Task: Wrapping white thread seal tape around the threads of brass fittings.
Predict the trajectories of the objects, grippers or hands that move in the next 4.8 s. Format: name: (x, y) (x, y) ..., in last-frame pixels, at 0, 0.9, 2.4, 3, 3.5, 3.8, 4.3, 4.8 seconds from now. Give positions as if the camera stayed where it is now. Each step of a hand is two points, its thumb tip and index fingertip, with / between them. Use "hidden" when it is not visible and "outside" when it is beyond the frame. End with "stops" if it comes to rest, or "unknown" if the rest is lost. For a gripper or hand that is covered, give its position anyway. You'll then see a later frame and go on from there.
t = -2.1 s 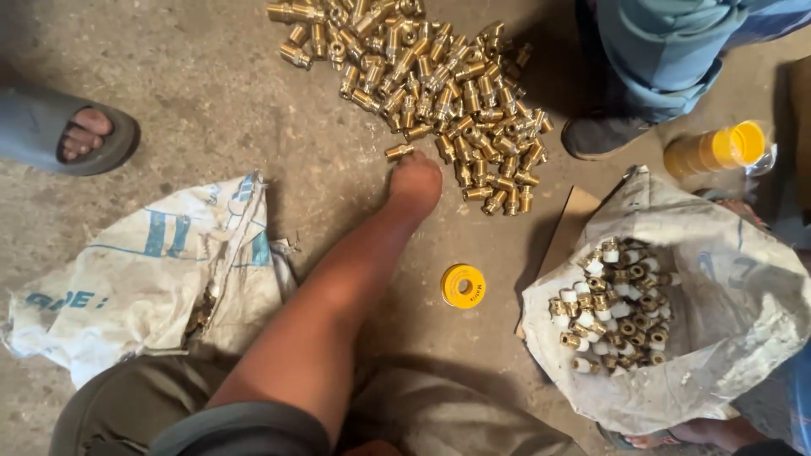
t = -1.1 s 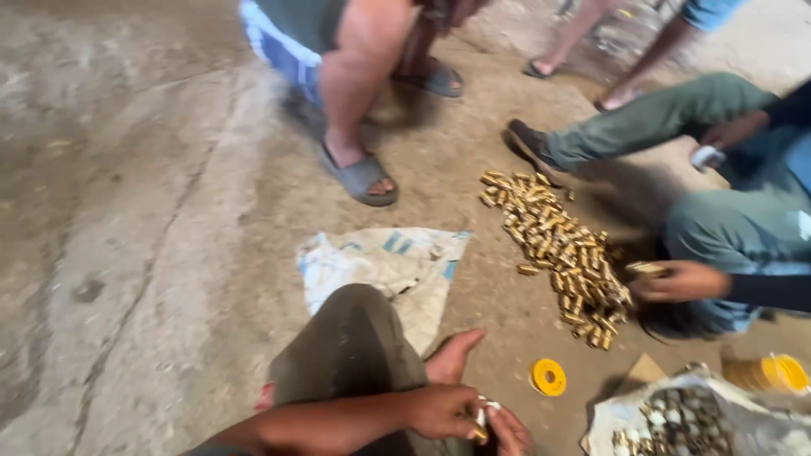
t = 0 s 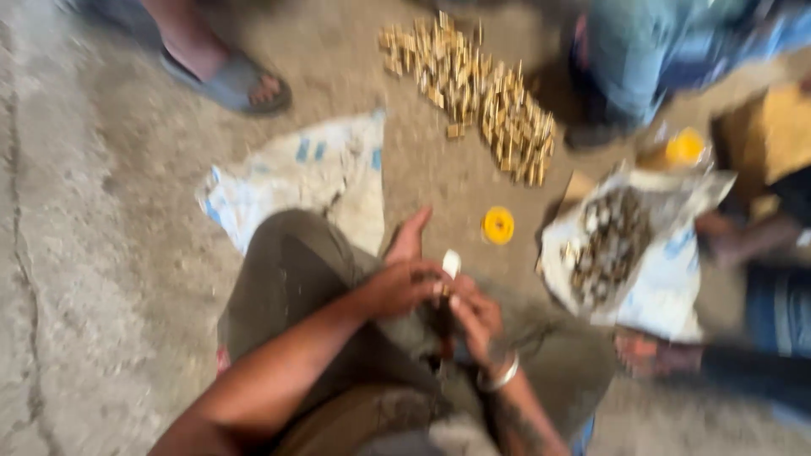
white thread seal tape roll: (451, 263) (505, 251) (456, 306) (458, 313) (489, 267) (529, 281) (501, 301) (470, 320)
brass fitting: (441, 289) (462, 273) (471, 250) (484, 267) (491, 278) (472, 270) (469, 253) (468, 256)
left hand: (439, 282)/(441, 257) (455, 268)/(466, 270) (472, 241)/(464, 245) (485, 255)/(477, 260) (493, 264)/(484, 266) (480, 263)/(470, 265) (471, 249)/(464, 249) (472, 246)/(463, 248)
right hand: (455, 301)/(444, 285) (536, 263)/(517, 233) (455, 326)/(472, 276) (458, 330)/(471, 288) (476, 298)/(481, 260) (542, 292)/(538, 260) (506, 332)/(521, 288) (479, 340)/(498, 287)

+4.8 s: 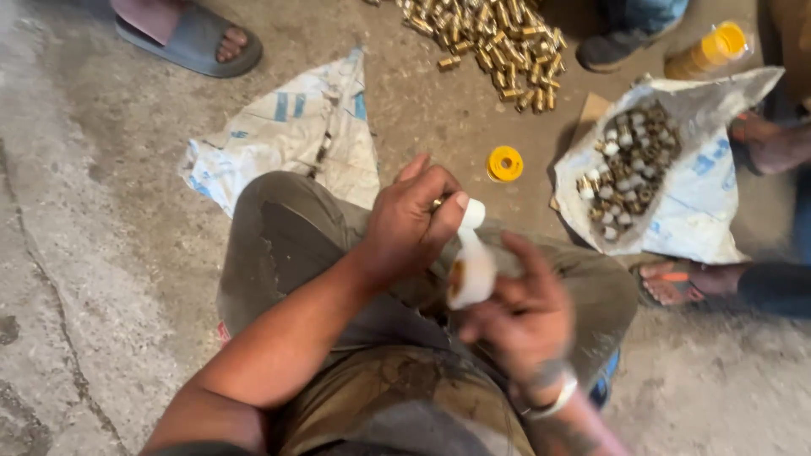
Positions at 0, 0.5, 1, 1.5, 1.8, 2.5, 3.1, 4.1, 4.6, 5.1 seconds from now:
white thread seal tape roll: (470, 279) (488, 196) (432, 242) (436, 240) (437, 239) (435, 268) (461, 282) (429, 312) (408, 290) hidden
brass fitting: (460, 210) (465, 228) (426, 260) (426, 242) (425, 241) (421, 229) (354, 144) hidden hidden hidden
brass fitting: (449, 62) (449, 62) (449, 62) (449, 62) (449, 62) (449, 62) (449, 62) (449, 62) (449, 59) (480, 46)
left hand: (463, 198)/(454, 201) (467, 223)/(464, 213) (427, 273)/(424, 244) (430, 255)/(428, 242) (434, 256)/(429, 237) (431, 241)/(423, 172) (373, 159)/(353, 142) (539, 174)/(531, 158) (439, 88)/(440, 81) (466, 100)/(461, 85)
right hand: (481, 300)/(499, 240) (475, 244)/(500, 178) (439, 258)/(434, 225) (440, 262)/(431, 249) (444, 255)/(437, 252) (433, 249)/(422, 256) (466, 252)/(457, 258) (415, 294)/(408, 296) (409, 295)/(404, 305) unknown

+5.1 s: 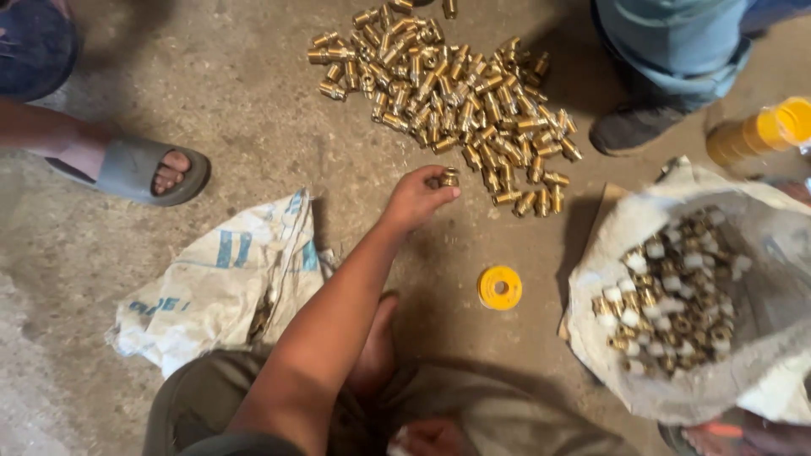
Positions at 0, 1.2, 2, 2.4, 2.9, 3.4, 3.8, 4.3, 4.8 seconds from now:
white thread seal tape roll: hidden (427, 425) outside outside outside outside outside outside outside
brass fitting: (446, 179) outside outside outside outside hidden outside hidden hidden
left hand: (453, 191)/(446, 171) outside outside/(419, 435) outside outside outside outside outside outside

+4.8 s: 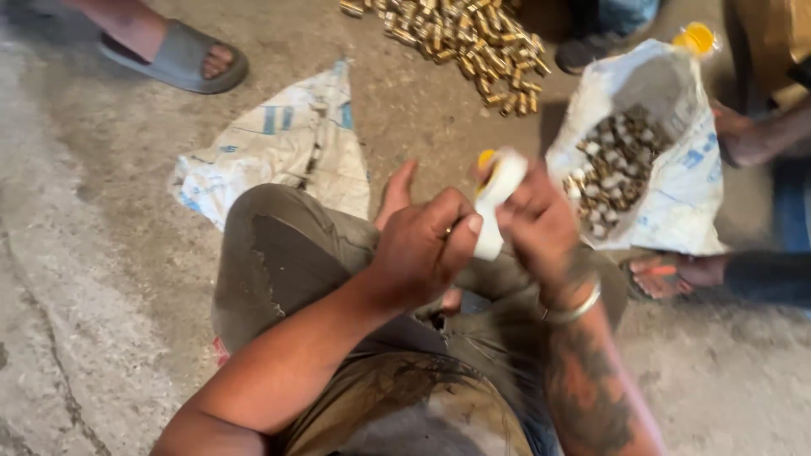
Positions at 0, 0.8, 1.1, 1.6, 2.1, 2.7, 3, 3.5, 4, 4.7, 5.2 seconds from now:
white thread seal tape roll: (502, 177) (446, 274) (539, 170) (519, 240) (467, 208) (434, 259) (431, 265) (428, 273) (428, 279) (444, 325) (446, 321)
brass fitting: (475, 239) (458, 216) (472, 238) (466, 216) (458, 231) (419, 245) (415, 244) (412, 254) (413, 240) hidden hidden
left hand: (472, 219)/(464, 222) (453, 200)/(448, 205) (466, 213)/(459, 217) (465, 198)/(457, 201) (450, 225)/(451, 218) (418, 253)/(419, 217) (417, 253)/(405, 171) (421, 268)/(418, 255) (423, 253)/(422, 247) (443, 236)/(438, 236) (535, 163)/(536, 150)
right hand: (498, 220)/(504, 168) (450, 288)/(456, 235) (527, 216)/(533, 148) (532, 269)/(538, 245) (459, 250)/(473, 189) (430, 258)/(426, 241) (424, 262)/(422, 251) (425, 264)/(425, 270) (427, 255)/(415, 255) (437, 309)/(432, 321) (443, 302)/(438, 314)

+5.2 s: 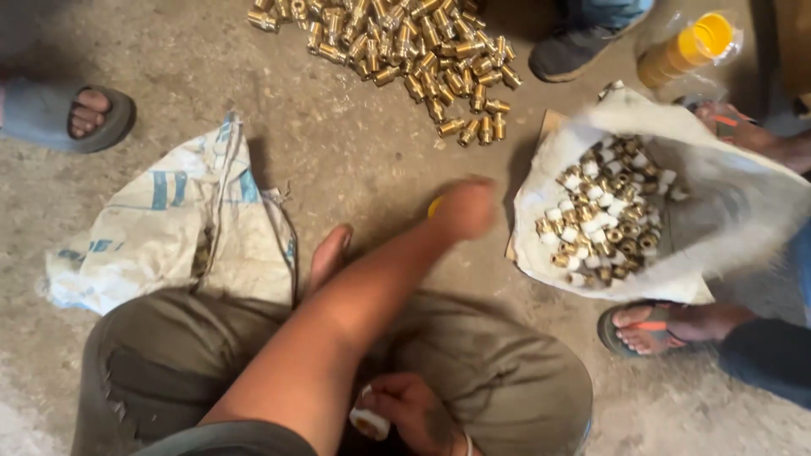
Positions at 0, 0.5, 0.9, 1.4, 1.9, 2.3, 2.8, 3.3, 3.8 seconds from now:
white thread seal tape roll: (369, 423) (366, 404) (365, 389) (382, 351) (367, 329) (353, 357) (357, 382) (359, 398) (364, 367)
brass fitting: (451, 127) (431, 122) (394, 145) (353, 352) (332, 416) (328, 416) (328, 389) (319, 424) outside
left hand: (489, 204)/(490, 187) (441, 138)/(441, 134) (410, 163)/(402, 150) (350, 339)/(355, 329) (345, 412)/(347, 364) (332, 410)/(353, 367) (327, 371)/(357, 359) (323, 400)/(349, 380) outside
right hand: (366, 399)/(360, 412) (373, 361)/(367, 369) (369, 363)/(362, 371) (398, 350)/(387, 341) (379, 353)/(369, 344) (362, 402)/(354, 375) (354, 404)/(375, 329) (400, 429)/(368, 363) (356, 387)/(366, 356)

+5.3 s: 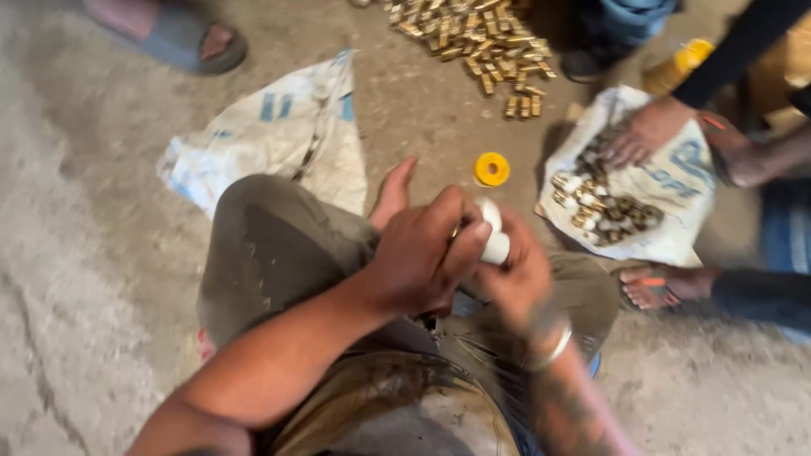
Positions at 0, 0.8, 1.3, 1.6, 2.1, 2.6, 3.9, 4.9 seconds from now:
white thread seal tape roll: (487, 215) (452, 299) (456, 277) (521, 206) (470, 224) (451, 263) (444, 279) (431, 285)
brass fitting: (484, 244) (438, 215) (476, 216) (475, 244) (462, 246) (428, 239) (420, 245) (426, 263)
left hand: (478, 229)/(471, 224) (437, 205)/(433, 204) (471, 206)/(466, 203) (470, 230)/(465, 229) (458, 245)/(457, 230) (430, 254)/(431, 229) (430, 257)/(422, 248) (431, 273)/(421, 261)
right hand: (467, 259)/(480, 210) (459, 324)/(468, 269) (460, 291)/(467, 246) (547, 232)/(530, 193) (468, 257)/(474, 214) (445, 271)/(444, 245) (436, 267)/(435, 269) (426, 269)/(423, 267)

